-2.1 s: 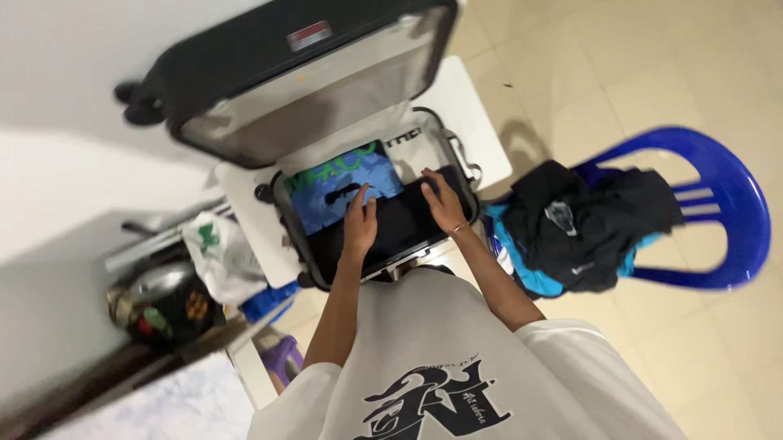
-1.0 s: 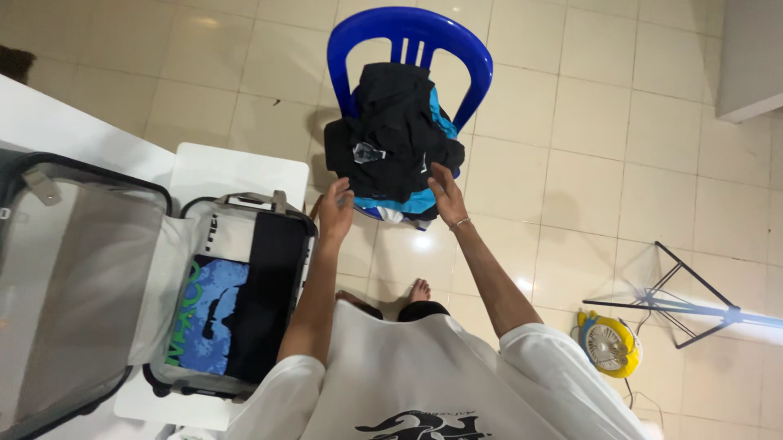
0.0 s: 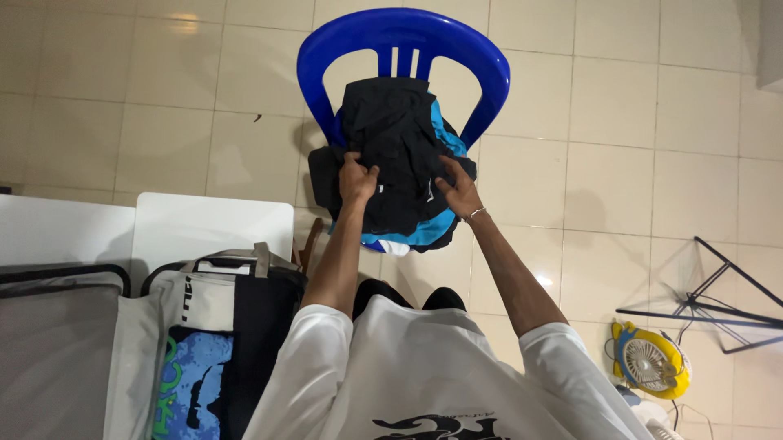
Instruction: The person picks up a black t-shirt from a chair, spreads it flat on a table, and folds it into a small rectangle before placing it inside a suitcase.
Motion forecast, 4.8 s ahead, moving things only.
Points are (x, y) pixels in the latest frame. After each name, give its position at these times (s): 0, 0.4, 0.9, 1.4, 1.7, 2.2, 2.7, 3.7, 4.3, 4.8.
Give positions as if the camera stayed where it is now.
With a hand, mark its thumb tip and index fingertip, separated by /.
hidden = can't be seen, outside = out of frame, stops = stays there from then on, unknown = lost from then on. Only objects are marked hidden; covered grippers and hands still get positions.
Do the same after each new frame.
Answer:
black t-shirt with white patches: (394, 153) (391, 154) (389, 175) (371, 167) (371, 170) (316, 194) (139, 371) outside outside outside
left hand: (377, 169)/(359, 157) (349, 117)/(342, 110) (351, 113)/(366, 114) (288, 119)/(312, 117) (388, 166)/(317, 93) (212, 176)/(211, 164) outside outside outside outside
right hand: (438, 181)/(442, 157) (434, 173)/(442, 139) (406, 145)/(428, 52) (421, 74)/(414, 55) (342, 71)/(329, 42) (406, 161)/(360, 113) (353, 233)/(344, 229) outside outside outside

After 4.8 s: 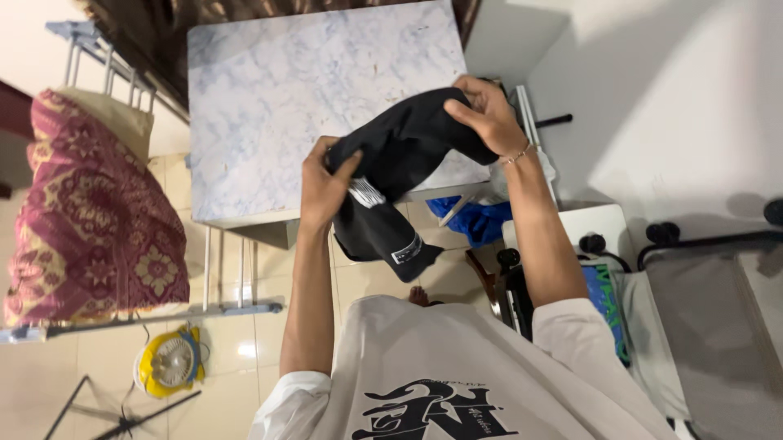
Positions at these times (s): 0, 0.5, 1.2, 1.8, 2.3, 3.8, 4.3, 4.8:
black t-shirt with white patches: (394, 165) (383, 153) (345, 172) (379, 143) (353, 133) (355, 131) (336, 138) (351, 121)
left hand: (359, 150)/(355, 142) (360, 126)/(367, 125) (252, 140)/(239, 129) (294, 161)/(222, 137) (313, 90)/(323, 86) (314, 39)/(310, 65) (225, 59)/(253, 66) (202, 86)/(225, 88)
right hand: (444, 106)/(446, 105) (427, 175)/(398, 94) (443, 161)/(439, 156) (397, 80)/(394, 82) (367, 108)/(364, 92) (411, 165)/(417, 161) (440, 125)/(445, 128) (451, 68)/(457, 68)

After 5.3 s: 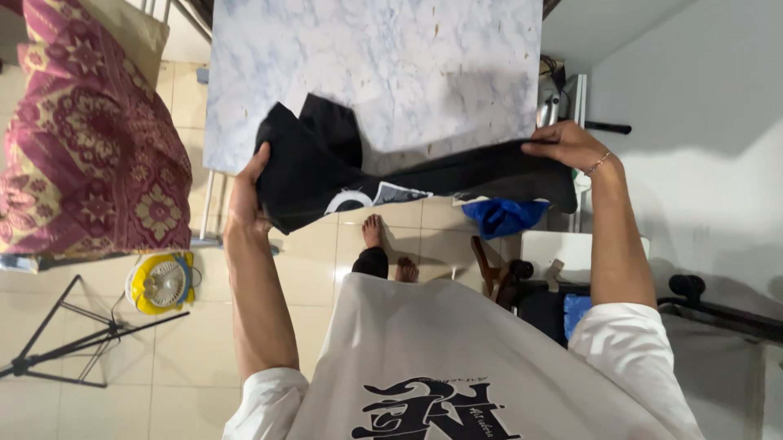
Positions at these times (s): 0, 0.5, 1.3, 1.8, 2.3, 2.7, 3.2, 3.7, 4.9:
black t-shirt with white patches: (404, 181) (410, 184) (405, 69) (407, 95) (406, 91) (391, 86) (390, 83) (385, 90) (396, 87)
left hand: (263, 151)/(285, 152) (187, 142)/(215, 118) outside (301, 76)/(276, 67) (304, 117)/(296, 122) (252, 113)/(237, 120) (298, 172)/(294, 166) (290, 181)/(295, 199) (285, 133)/(266, 129)
right hand: (525, 151)/(529, 144) (586, 113)/(583, 107) outside (499, 103)/(525, 79) (493, 115)/(520, 91) (479, 120)/(501, 98) (399, 120)/(411, 84) stops

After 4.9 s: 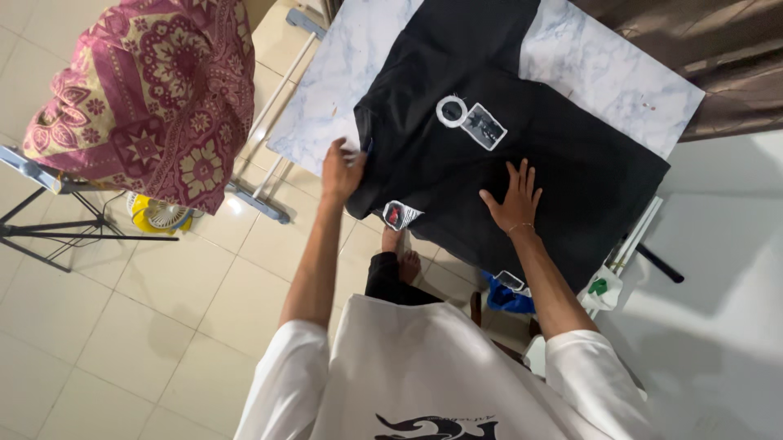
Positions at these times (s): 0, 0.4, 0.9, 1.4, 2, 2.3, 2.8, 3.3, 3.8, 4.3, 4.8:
black t-shirt with white patches: (495, 161) (493, 159) (477, 154) (474, 150) (482, 145) (483, 140) (486, 130) (488, 114) (469, 122) (443, 115) (445, 130)
left hand: (362, 153)/(345, 139) (381, 122)/(367, 123) (327, 92)/(323, 79) (408, 36)/(386, 38) outside outside/(444, 9) outside (425, 8)/outside (355, 53)/(343, 59) (356, 26)/(347, 9) (412, 47)/(408, 18)
right hand: (480, 193)/(510, 163) (479, 192)/(509, 161) (475, 190)/(504, 161) (501, 130)/(519, 115) (511, 28)/(513, 43) (523, 5)/(520, 9) outside (469, 47)/(474, 20) (437, 69)/(436, 34) (412, 60)/(412, 25) (448, 52)/(451, 19)

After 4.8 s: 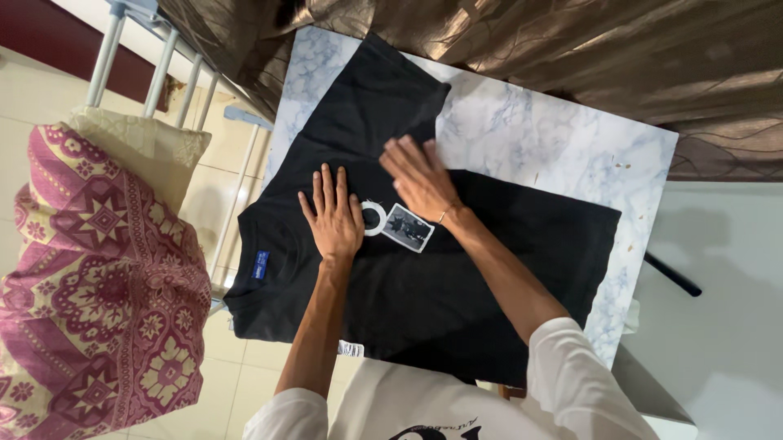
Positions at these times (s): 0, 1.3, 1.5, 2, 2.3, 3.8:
left hand: (352, 196)/(339, 167) (346, 194)/(325, 166) (344, 193)/(322, 167) (347, 195)/(324, 168) (345, 195)/(324, 168) (386, 207)/(388, 176)
right hand: (394, 184)/(387, 153) (372, 125)/(362, 90) (352, 156)/(328, 131) (347, 124)/(332, 93) (358, 107)/(345, 72) (564, 237)/(590, 217)

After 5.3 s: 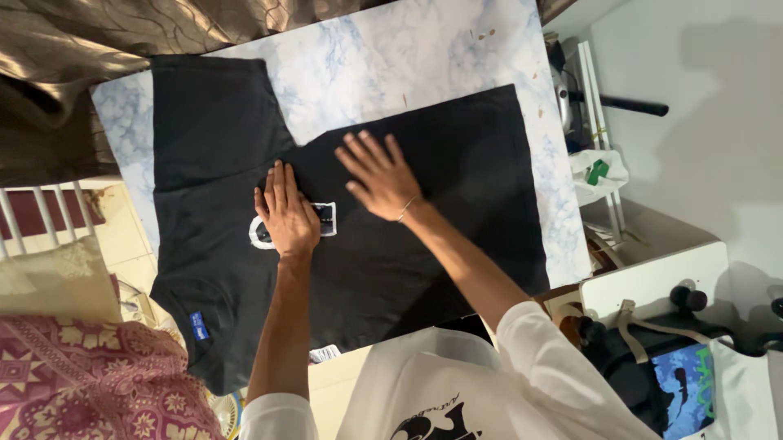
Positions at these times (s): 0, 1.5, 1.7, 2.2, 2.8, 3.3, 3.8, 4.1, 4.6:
black t-shirt with white patches: (343, 232) (343, 232) (343, 232) (343, 232) (343, 232) (344, 229) (350, 225) (353, 221) (367, 219)
left hand: (302, 197)/(286, 164) (309, 194)/(295, 162) (309, 198)/(292, 169) (236, 266)/(199, 251) (203, 244)/(168, 230) (188, 254)/(153, 263) (185, 261)/(171, 273) (194, 263)/(179, 272) (203, 258)/(193, 264)
right hand: (350, 184)/(342, 147) (504, 202)/(522, 176) (421, 230)/(426, 197) (328, 248)/(310, 219) (346, 192)/(337, 160) (463, 110)/(473, 97) (504, 105)/(520, 94) (510, 98)/(524, 99) (520, 87)/(533, 91)

